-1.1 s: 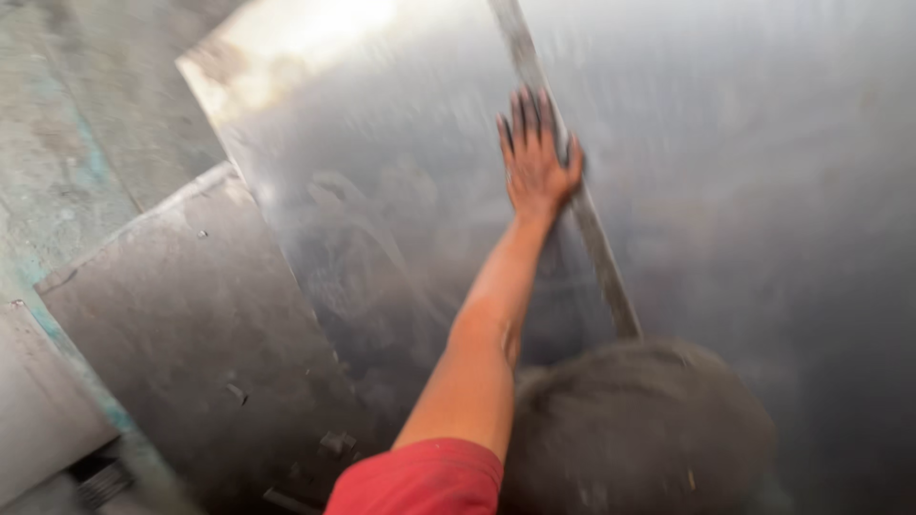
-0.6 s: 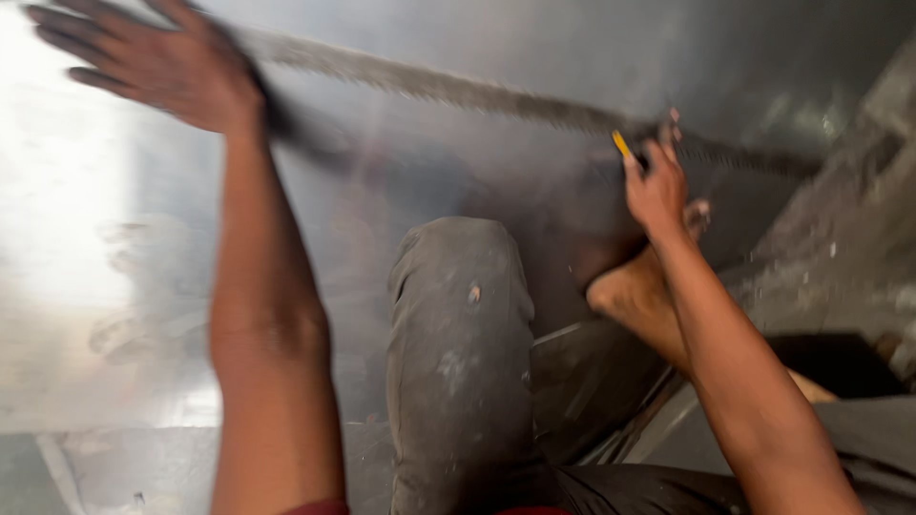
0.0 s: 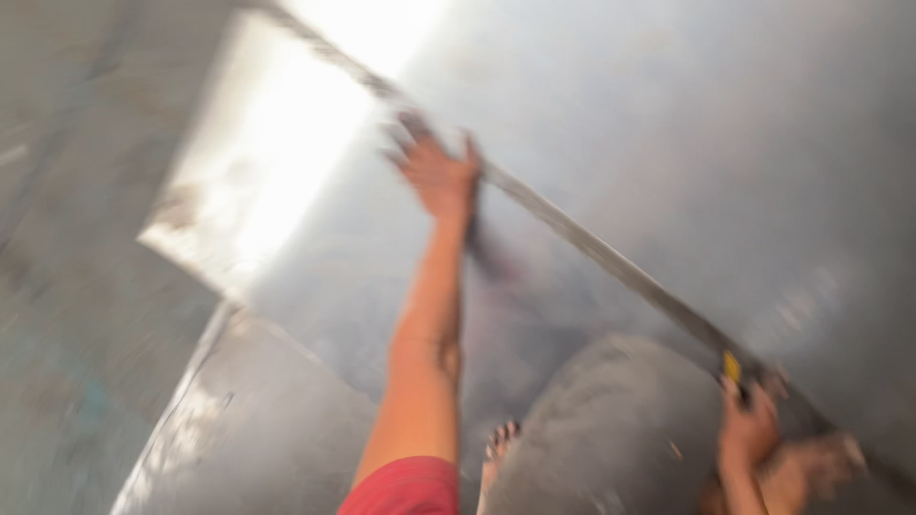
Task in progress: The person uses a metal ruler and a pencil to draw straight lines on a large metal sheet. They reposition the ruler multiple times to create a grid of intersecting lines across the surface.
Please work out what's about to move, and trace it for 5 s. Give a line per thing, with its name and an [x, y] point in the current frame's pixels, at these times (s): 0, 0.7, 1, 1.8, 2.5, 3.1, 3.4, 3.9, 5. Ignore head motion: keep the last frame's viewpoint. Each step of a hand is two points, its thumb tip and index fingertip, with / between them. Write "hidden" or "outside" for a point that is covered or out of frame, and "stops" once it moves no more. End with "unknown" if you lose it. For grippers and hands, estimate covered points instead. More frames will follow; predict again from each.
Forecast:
long toothed saw blade ruler: [537, 205] [562, 211] [560, 227] [555, 214] [572, 233] [677, 305] [721, 314] [796, 350] hidden
yellow pencil: [733, 370] [791, 425] [768, 420] [776, 419] [647, 112] [608, 109] [685, 152] [722, 143] hidden
left hand: [456, 134]/[388, 111] [479, 124]/[426, 102] [446, 118]/[422, 132] [468, 123]/[409, 100] [538, 172]/[491, 137] [691, 315]/[669, 273] [726, 314]/[704, 272] [809, 358]/[782, 305] unknown
right hand: [721, 363]/[741, 369] [764, 412]/[823, 422] [750, 400]/[798, 403] [767, 415]/[818, 425] [660, 124]/[648, 107] [623, 120]/[603, 87] [688, 165]/[674, 129] [734, 150]/[718, 120] outside/[848, 337]

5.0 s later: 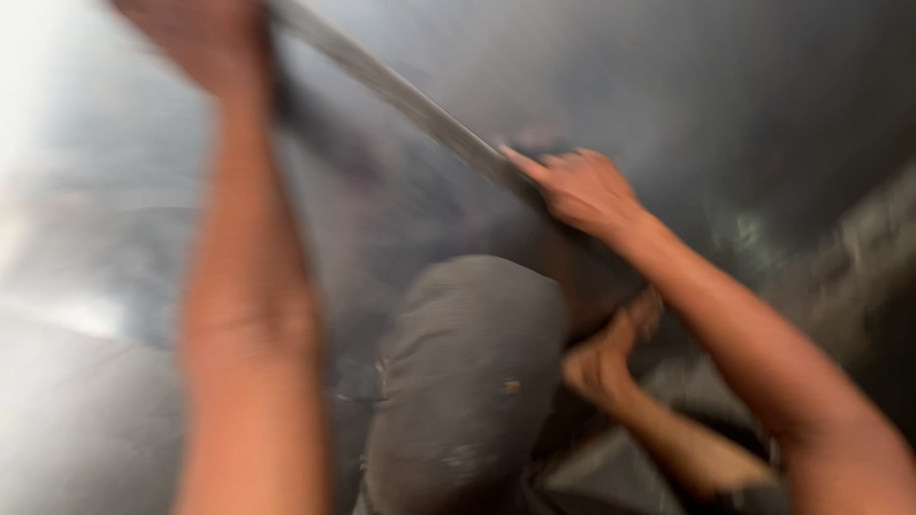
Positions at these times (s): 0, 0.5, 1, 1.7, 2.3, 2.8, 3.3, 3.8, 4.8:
long toothed saw blade ruler: hidden hidden [255, 73] outside outside outside outside outside outside
yellow pencil: hidden [619, 207] [523, 213] [449, 283] outside outside [421, 216] outside hidden
right hand: [565, 186]/[519, 153] [625, 225]/[635, 207] [498, 193]/[532, 178] [437, 272]/[466, 271] outside outside [390, 193]/[425, 177] outside [335, 169]/[266, 110]

